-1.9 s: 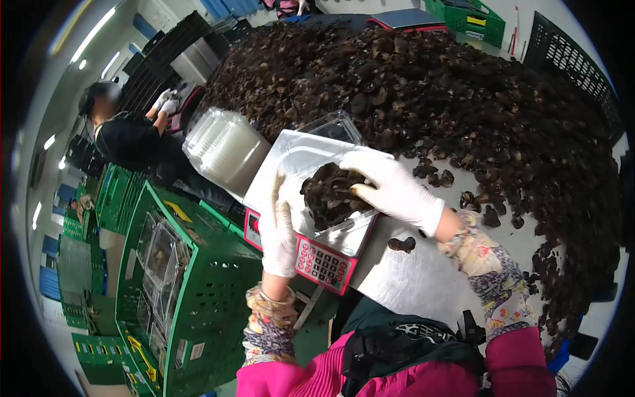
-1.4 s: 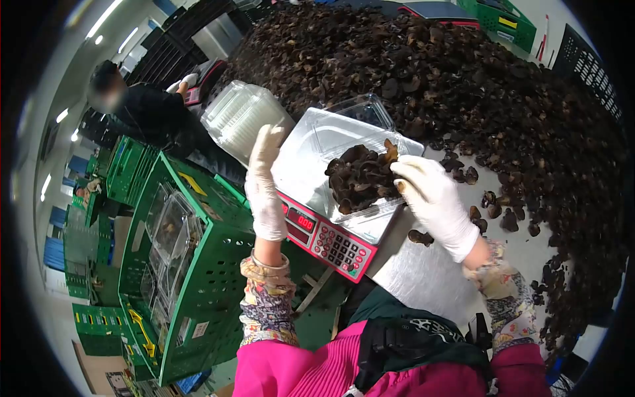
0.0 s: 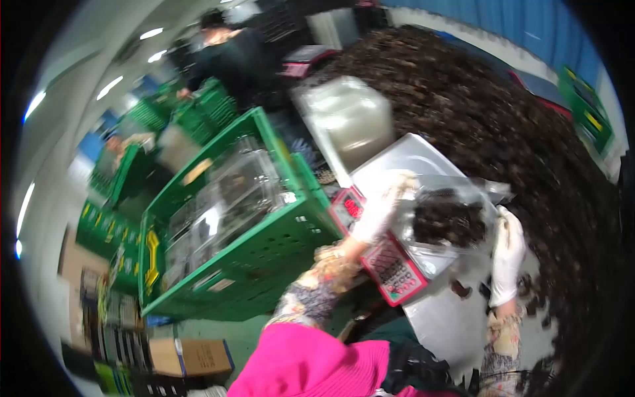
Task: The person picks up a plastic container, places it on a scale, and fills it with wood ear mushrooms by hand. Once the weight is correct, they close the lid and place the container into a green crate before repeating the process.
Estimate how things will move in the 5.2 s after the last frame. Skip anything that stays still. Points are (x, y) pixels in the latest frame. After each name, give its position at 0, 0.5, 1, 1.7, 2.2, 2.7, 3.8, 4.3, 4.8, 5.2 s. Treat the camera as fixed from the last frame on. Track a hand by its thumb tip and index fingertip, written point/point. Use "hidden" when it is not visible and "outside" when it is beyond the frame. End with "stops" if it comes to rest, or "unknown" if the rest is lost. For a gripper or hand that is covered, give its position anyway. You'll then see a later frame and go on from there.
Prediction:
clear plastic clamshell container: (449, 216) (447, 219) (447, 212) (414, 191) (182, 196) (214, 187) hidden hidden hidden hidden
large handful of wood ear mushrooms: hidden hidden hidden hidden hidden hidden (502, 299) (498, 284) (498, 303) (493, 301)
left hand: (403, 187)/(415, 186) (407, 236)/(408, 218) (380, 243)/(383, 231) (371, 209)/(357, 180) (155, 214)/(160, 207) (207, 185)/(216, 170) (342, 104)/(341, 89) (428, 257)/(445, 226) (468, 316)/(479, 272) (472, 318)/(487, 268)
right hand: (498, 223)/(501, 207) (480, 242)/(475, 231) (513, 237)/(503, 232) (467, 236)/(478, 204) (376, 287)/(357, 273) (467, 315)/(462, 303) (517, 293)/(520, 281) (495, 283)/(498, 272) (504, 253)/(509, 238) (515, 298)/(523, 287)

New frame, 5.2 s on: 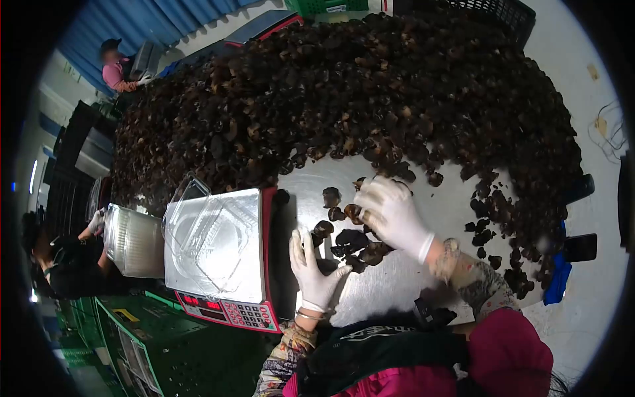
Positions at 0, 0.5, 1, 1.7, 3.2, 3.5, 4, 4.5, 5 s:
large handful of wood ear mushrooms: (351, 238) (354, 241) (350, 259) (341, 257) (305, 235) (205, 256) (219, 250) stops
small handful of wood ear mushrooms: hidden hidden hidden hidden hidden hidden (384, 258) (391, 264) (342, 278)
left hand: (351, 269)/(306, 232) (359, 265)/(326, 217) (360, 291)/(338, 233) (357, 287)/(314, 247) (299, 249)/(278, 217) (217, 264)/(183, 236) (218, 268)/(193, 254) (383, 270)/(390, 243) (334, 269)/(352, 267)
right hand: (363, 218)/(360, 200) (361, 234)/(357, 211) (369, 280)/(356, 261) (361, 269)/(338, 237) (305, 250)/(274, 214) (219, 262)/(182, 235) (344, 210)/(324, 198) (392, 216)/(388, 211) (398, 272)/(393, 260)

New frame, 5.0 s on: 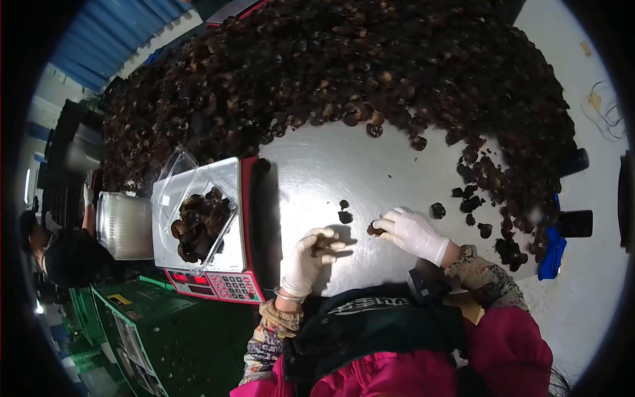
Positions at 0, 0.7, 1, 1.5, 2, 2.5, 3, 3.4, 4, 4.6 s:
small handful of wood ear mushrooms: (322, 244) (312, 246) (255, 236) (195, 221) hidden hidden hidden hidden hidden hidden
few wood ear mushroom pieces: hidden hidden hidden (442, 211) (444, 249) (425, 144) (424, 182) (371, 212) (419, 171) (431, 174)
left hand: (314, 235)/(333, 232) (297, 240)/(319, 228) (237, 229)/(253, 216) (219, 219)/(209, 197) (382, 210)/(372, 188) (411, 190)/(397, 157) (401, 176)/(424, 184) (373, 185)/(388, 185) (424, 179)/(421, 158) (436, 164)/(442, 155)
right hand: (382, 238)/(375, 226) (344, 221)/(343, 214) (373, 218)/(369, 215) (440, 212)/(443, 204) (445, 258)/(446, 254) (425, 146)/(423, 138) (431, 185)/(427, 169) (476, 173)/(479, 171) (476, 160)/(479, 157) (477, 151)/(484, 155)

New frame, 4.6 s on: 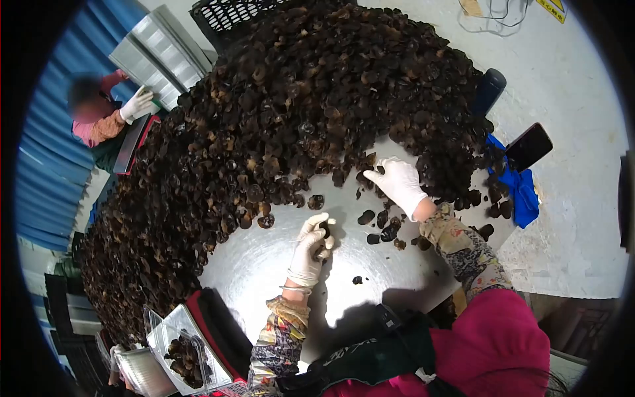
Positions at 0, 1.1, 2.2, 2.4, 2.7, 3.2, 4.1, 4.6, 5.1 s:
clear plastic clamshell container: (182, 354) (182, 354) (176, 366) (176, 365) (176, 365) (191, 345) (188, 359) outside hidden
few wood ear mushroom pieces: (322, 240) (284, 293) hidden hidden hidden hidden hidden hidden hidden
left hand: (322, 229)/(326, 214) (289, 289)/(292, 289) (166, 390)/(159, 373) outside/(159, 395) outside (156, 378)/(157, 367) (202, 391)/(192, 376) unknown
right hand: (367, 174)/(381, 168) (337, 185)/(334, 187) (174, 360)/(160, 337) (166, 340)/(166, 326) (229, 306)/(235, 309) (213, 305)/(226, 310) (205, 336)/(196, 332) outside (247, 368)/(239, 366)

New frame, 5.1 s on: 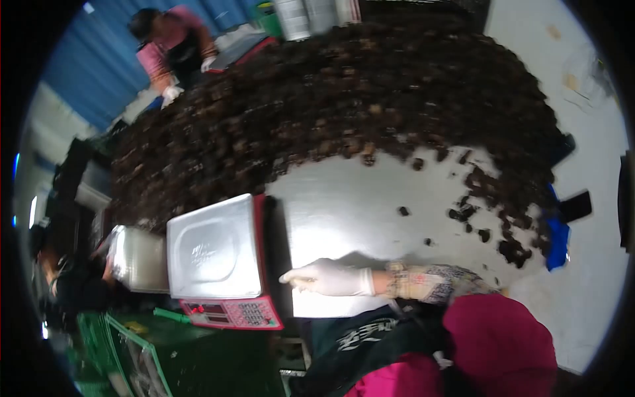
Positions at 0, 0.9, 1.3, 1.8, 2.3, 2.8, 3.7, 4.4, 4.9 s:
clear plastic clamshell container: hidden hidden (329, 208) (348, 224) stops
small handful of wood ear mushrooms: hidden (536, 256) (537, 257) (546, 262) (480, 270) (497, 267) (494, 265) (393, 239) (401, 249)
left hand: outside/(121, 391) (147, 245)/(140, 241) (317, 274)/(319, 272) (447, 276)/(444, 262) (469, 247)/(480, 258) (489, 256)/(495, 253) (483, 251)/(491, 256) (385, 256)/(380, 214) (454, 255)/(462, 225)
right hand: (294, 283)/(282, 280) (437, 251)/(433, 238) (534, 261)/(543, 248) (537, 261)/(542, 253) (517, 261)/(523, 254) (532, 248)/(533, 247) (507, 249)/(509, 244) (480, 213)/(482, 216) (522, 229)/(520, 224)

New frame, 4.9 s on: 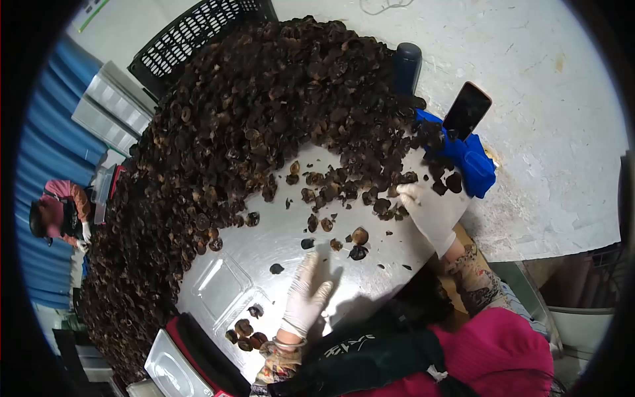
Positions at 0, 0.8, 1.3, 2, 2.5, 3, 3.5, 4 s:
handful of wood ear mushrooms: hidden (338, 255) (333, 253) (324, 255) (325, 254) (293, 285) (240, 328) (245, 337)
left hand: (328, 286)/(314, 255) (307, 240)/(340, 237) (317, 236)/(337, 240) (326, 242)/(339, 235) (319, 244)/(329, 231) (292, 279)/(301, 264) (238, 325)/(239, 315) (238, 343)/(225, 330)
right hand: (400, 199)/(396, 192) (345, 228)/(348, 221) (367, 190)/(368, 183) (371, 159)/(379, 154) (363, 166)/(361, 161) (348, 194)/(344, 191) (337, 134)/(337, 129) (365, 140)/(360, 144)

